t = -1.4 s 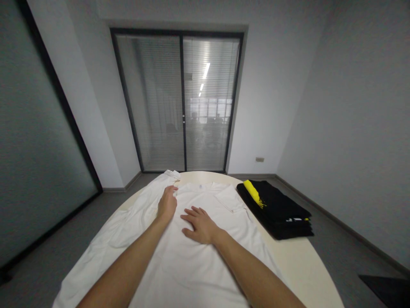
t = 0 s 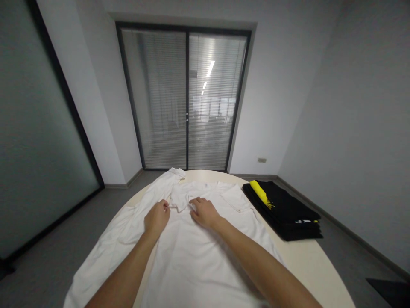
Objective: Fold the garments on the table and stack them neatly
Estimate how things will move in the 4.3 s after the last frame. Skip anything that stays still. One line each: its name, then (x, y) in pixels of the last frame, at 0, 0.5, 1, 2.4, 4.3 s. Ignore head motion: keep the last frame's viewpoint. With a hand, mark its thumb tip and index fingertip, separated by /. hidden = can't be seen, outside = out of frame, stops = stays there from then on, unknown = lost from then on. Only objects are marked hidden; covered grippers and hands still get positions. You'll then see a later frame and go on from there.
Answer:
left hand: (167, 208)/(168, 207) (164, 207)/(166, 204) (164, 209)/(169, 208) (190, 224)/(188, 208) outside
right hand: (191, 213)/(189, 204) (178, 209)/(178, 207) (181, 206)/(180, 206) (226, 203)/(231, 195) (226, 216)/(227, 205)

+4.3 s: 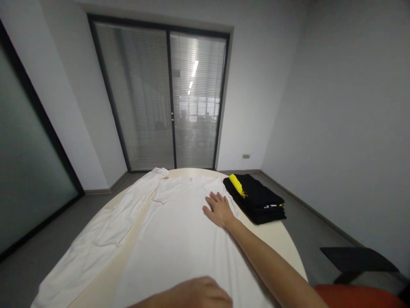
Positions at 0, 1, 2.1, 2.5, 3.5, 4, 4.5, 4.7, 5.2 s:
white T-shirt: (189, 233) (198, 235) (194, 230) (193, 230) (188, 228) stops
left hand: outside (199, 226)/(198, 211) (178, 210)/(173, 200) (178, 211)/(174, 200) unknown
right hand: (205, 207)/(207, 198) (210, 204)/(214, 194) (221, 189)/(225, 186) (220, 187)/(218, 184) (195, 195)/(192, 188) (192, 191)/(192, 189) (193, 187)/(192, 187) (193, 188)/(193, 187) (193, 188)/(194, 181)

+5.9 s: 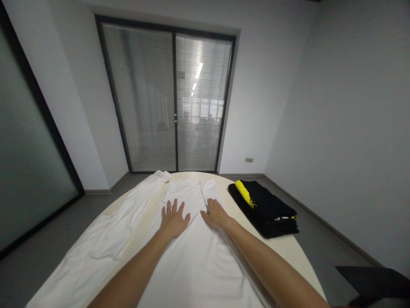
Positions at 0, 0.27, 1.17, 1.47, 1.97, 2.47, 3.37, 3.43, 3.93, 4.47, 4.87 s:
white T-shirt: (194, 240) (196, 235) (198, 233) (200, 232) (200, 243) (197, 242) (191, 242) stops
right hand: (202, 211)/(208, 200) (206, 206)/(213, 196) (222, 206)/(224, 205) (231, 233)/(237, 232) (239, 245)/(234, 235) (243, 281)/(218, 248) (225, 238)/(214, 236) (225, 237)/(215, 236) (218, 230)/(212, 229) (214, 227)/(210, 227) (213, 231)/(209, 231)

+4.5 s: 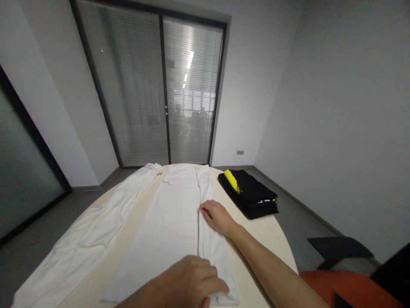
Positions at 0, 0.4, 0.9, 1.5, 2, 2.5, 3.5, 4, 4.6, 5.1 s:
white T-shirt: (179, 227) (180, 227) (181, 228) (182, 227) (182, 226) (182, 227) (182, 226) (186, 230) stops
left hand: (216, 302)/(224, 294) (210, 304)/(213, 300) outside/(210, 303) (220, 300)/(230, 285) outside/(239, 299) outside/(233, 281) (207, 295)/(220, 267) (170, 227)/(169, 210) (168, 224)/(165, 212) (167, 220)/(166, 215)
right hand: (203, 211)/(199, 212) (202, 214)/(198, 215) (202, 220)/(196, 214) (204, 195)/(207, 194) (200, 190)/(200, 191) (201, 202)/(201, 196) (194, 209)/(201, 198) (199, 209)/(203, 196) (199, 197)/(203, 195) (199, 209)/(202, 203)

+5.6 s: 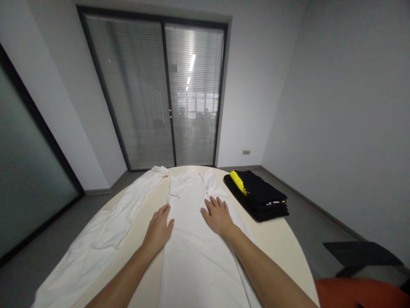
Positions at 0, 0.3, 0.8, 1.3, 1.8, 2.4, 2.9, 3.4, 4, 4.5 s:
white T-shirt: (194, 233) (193, 232) (197, 223) (197, 221) (206, 221) (203, 217) (201, 213) (201, 212) (199, 233) (197, 240)
left hand: (170, 218)/(171, 207) (169, 218)/(169, 209) (167, 219)/(166, 220) (172, 218)/(170, 219) (186, 239)/(190, 232) (184, 251)/(194, 246) (185, 248)/(191, 240) (188, 250)/(196, 244) (172, 238)/(174, 233) (183, 237)/(181, 232)
right hand: (202, 209)/(205, 201) (197, 204)/(200, 199) (164, 195)/(171, 188) (173, 184)/(175, 186) unknown

